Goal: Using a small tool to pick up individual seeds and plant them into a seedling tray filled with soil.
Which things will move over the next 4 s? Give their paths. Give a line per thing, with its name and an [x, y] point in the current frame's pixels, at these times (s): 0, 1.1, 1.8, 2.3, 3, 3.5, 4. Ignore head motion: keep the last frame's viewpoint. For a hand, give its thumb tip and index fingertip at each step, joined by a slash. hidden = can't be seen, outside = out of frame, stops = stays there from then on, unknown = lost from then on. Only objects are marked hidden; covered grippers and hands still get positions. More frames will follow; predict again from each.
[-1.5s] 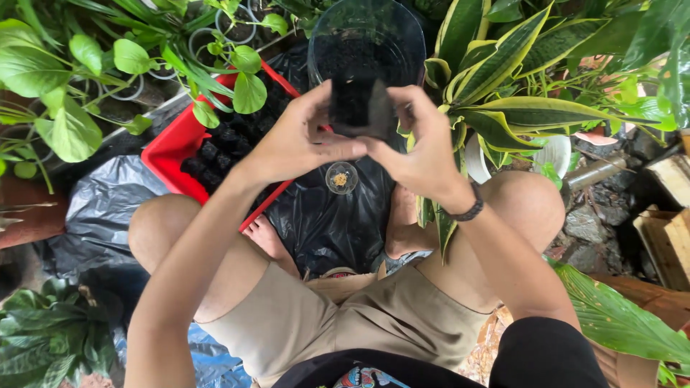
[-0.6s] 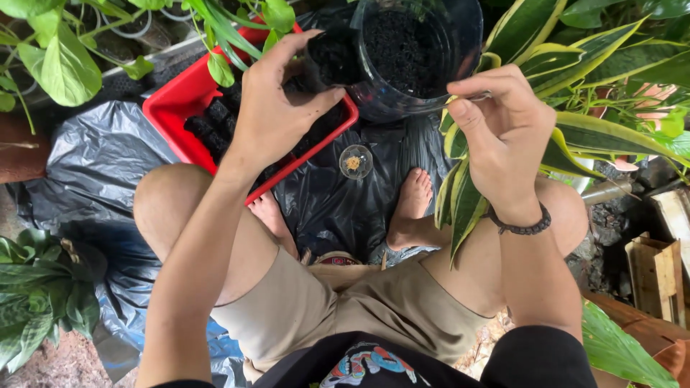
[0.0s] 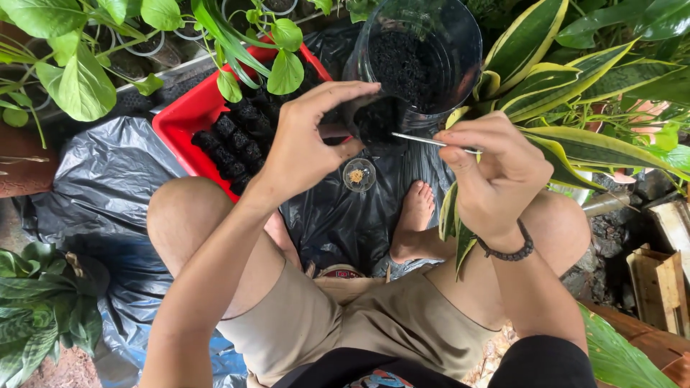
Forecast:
small black soil-filled seedling bag: [376, 122] [376, 130] [383, 140] [387, 143] [389, 143] [384, 130] [377, 123]
metal tweezers: [433, 142] [411, 148] [394, 156] [402, 167] [430, 141] [455, 126] [458, 124]
left hand: [357, 148]/[376, 87] [359, 156]/[377, 97] [356, 164]/[386, 108] [363, 167]/[394, 112] [371, 164]/[393, 111] [365, 158]/[386, 100] [369, 154]/[380, 96]
right hand: [438, 149]/[450, 137] [409, 156]/[415, 146] [402, 163]/[395, 160] [398, 169]/[400, 163] [433, 148]/[443, 134] [469, 130]/[473, 116] [466, 131]/[469, 114]

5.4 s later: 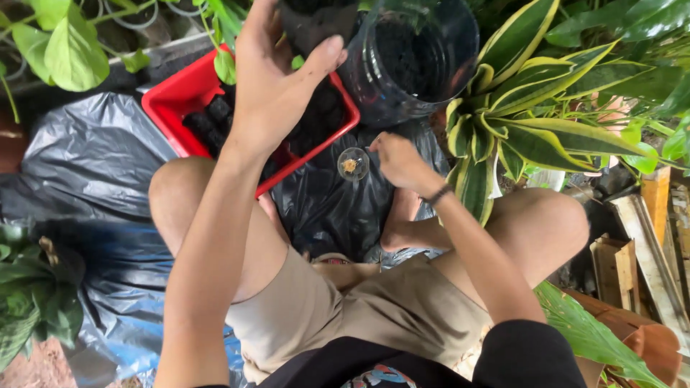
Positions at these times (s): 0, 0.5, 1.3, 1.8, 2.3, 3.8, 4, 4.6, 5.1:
small black soil-filled seedling bag: [318, 22] [293, 30] [310, 36] [380, 81] [397, 106] [390, 98] [391, 101] stops
metal tweezers: [370, 148] hidden hidden hidden hidden [477, 130] [483, 139] [454, 135] [432, 133]
small clear cup of seeds: [353, 164] [354, 163] [359, 145] [448, 128] [436, 140] [421, 138] stops
left hand: [336, 52]/outside [323, 59]/[291, 7] [331, 68]/outside [393, 110]/[389, 48] [411, 136]/[402, 75] [391, 130]/[398, 66] [393, 134]/[398, 68] [394, 134]/[399, 69] [396, 138]/[400, 71]
right hand: [384, 150]/[376, 152] [337, 177]/[371, 150] [365, 177]/[360, 111] [425, 158]/[467, 75] [416, 162]/[451, 94] [470, 140]/[481, 125] [466, 146]/[478, 132] [449, 147]/[447, 134] [432, 137]/[430, 125]

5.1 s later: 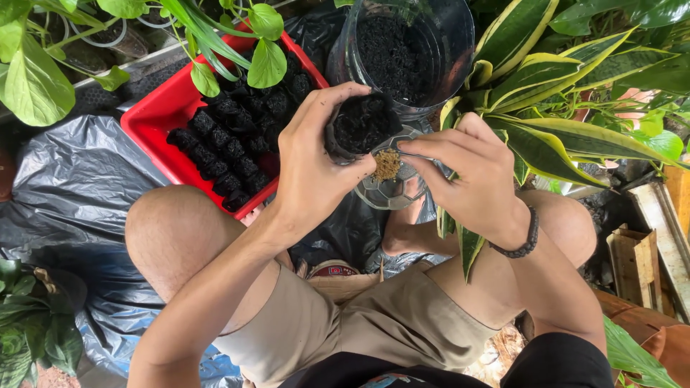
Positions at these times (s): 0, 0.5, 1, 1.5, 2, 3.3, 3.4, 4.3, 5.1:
metal tweezers: [408, 154] [393, 155] [390, 154] hidden hidden hidden hidden hidden hidden
right hand: [408, 158]/[404, 146] [413, 160]/[390, 155] [413, 162]/[393, 155] [407, 162]/[385, 154] stops

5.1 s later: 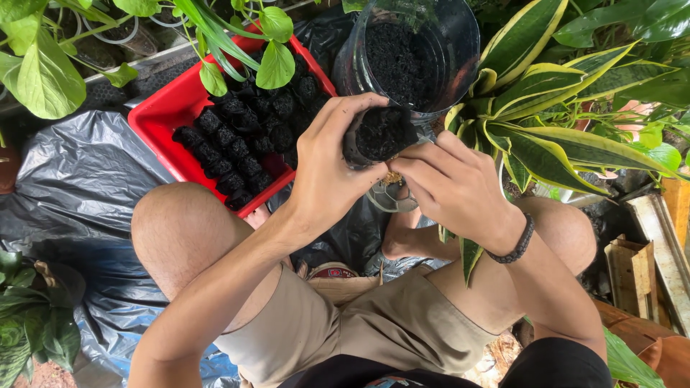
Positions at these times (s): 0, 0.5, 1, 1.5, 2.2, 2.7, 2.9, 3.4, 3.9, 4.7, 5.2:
small black soil-filled seedling bag: [379, 137] [381, 137] [403, 165] [399, 160] [375, 132] [327, 93] [331, 98] [345, 107] [349, 116] [366, 118] [401, 142]
metal tweezers: hidden [418, 169] [427, 170] [507, 155] hidden hidden hidden hidden hidden [477, 105] [484, 155]
small clear cup of seeds: [398, 178] [401, 178] [417, 194] [417, 192] [407, 173] [367, 152] [344, 162] hidden hidden [363, 177] [363, 177]
left hand: [382, 170]/[381, 102] [380, 170]/[383, 104] [406, 196]/[412, 132] [396, 195]/[408, 128] [384, 161]/[382, 99] [353, 115]/[322, 61] [352, 120]/[328, 64] [369, 130]/[347, 73] [373, 136]/[355, 85] [396, 140]/[372, 89] [411, 159]/[411, 106]
right hand: [407, 167]/[393, 161] [432, 170]/[422, 171] [445, 175]/[443, 179] [507, 154]/[536, 142] [387, 203]/[431, 167] [353, 175]/[385, 132] [339, 181]/[360, 147] [325, 183]/[344, 165] [335, 165]/[350, 164] [475, 113]/[467, 101] [471, 160]/[490, 147]

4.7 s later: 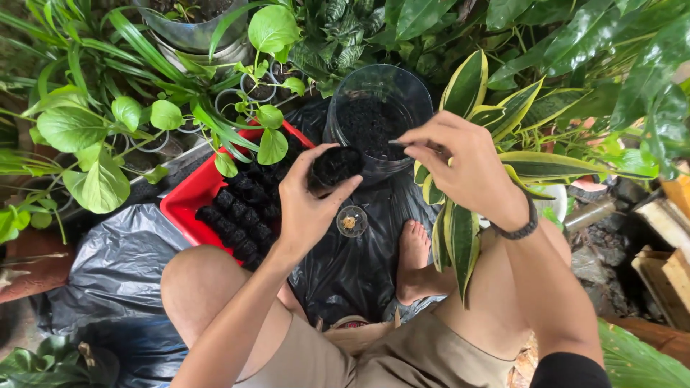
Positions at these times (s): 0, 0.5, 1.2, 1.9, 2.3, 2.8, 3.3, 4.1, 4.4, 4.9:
small black soil-filled seedling bag: [334, 170] [366, 182] [377, 193] [367, 192] [367, 191] [374, 192] [373, 195] [365, 190] [360, 190] [367, 192]
metal tweezers: [408, 143] [417, 177] [410, 183] [399, 178] [399, 174] [391, 190] [398, 189] [393, 179] [396, 180] [396, 173]
left hand: [360, 182]/[335, 149] [379, 194]/[366, 154] [381, 212]/[380, 163] [383, 208]/[366, 162] [386, 203]/[371, 162] [382, 216]/[372, 160] [377, 215]/[375, 161] [368, 214]/[372, 157] [362, 216]/[367, 160] [378, 216]/[369, 161]
right hand: [408, 149]/[400, 142] [409, 182]/[419, 170] [412, 197]/[420, 181] [401, 190]/[410, 176] [402, 187]/[412, 175] [397, 201]/[404, 189] [404, 201]/[414, 187] [396, 191]/[404, 179] [401, 191]/[412, 177] [398, 182]/[407, 172]

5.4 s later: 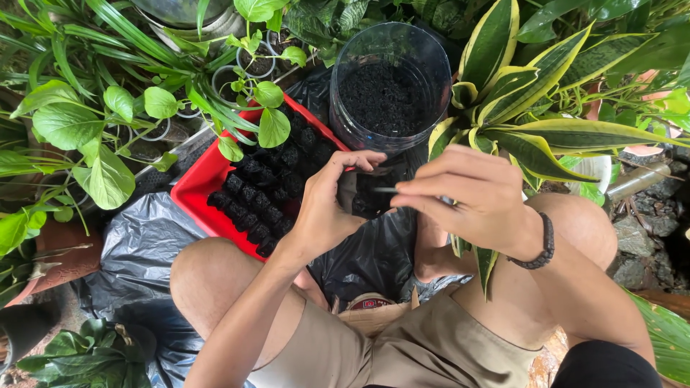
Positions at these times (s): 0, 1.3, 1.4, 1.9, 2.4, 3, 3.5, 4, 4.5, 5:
small black soil-filled seedling bag: [370, 192] [374, 184] [376, 183] [375, 181] [376, 188] [372, 182] [366, 182] [362, 180] [308, 165] [255, 184]
metal tweezers: [391, 190] [400, 178] [403, 179] [397, 184] [402, 183] [399, 177] [412, 166] [415, 166] [439, 133] [458, 110]
left hand: [384, 219]/[364, 170] [376, 214]/[380, 157] [383, 212]/[379, 152] [381, 217]/[385, 154] [383, 212]/[381, 157] [371, 208]/[374, 150] [376, 204]/[367, 151] [373, 202]/[364, 151] [336, 184]/[307, 138] [275, 194]/[240, 171]
right hand: [397, 200]/[402, 189] [404, 186]/[413, 179] [410, 187]/[421, 178] [405, 191]/[414, 182] [407, 190]/[415, 182] [406, 184]/[412, 175] [421, 168]/[423, 159] [429, 169]/[437, 158] [451, 135]/[464, 130] [458, 109]/[467, 109]

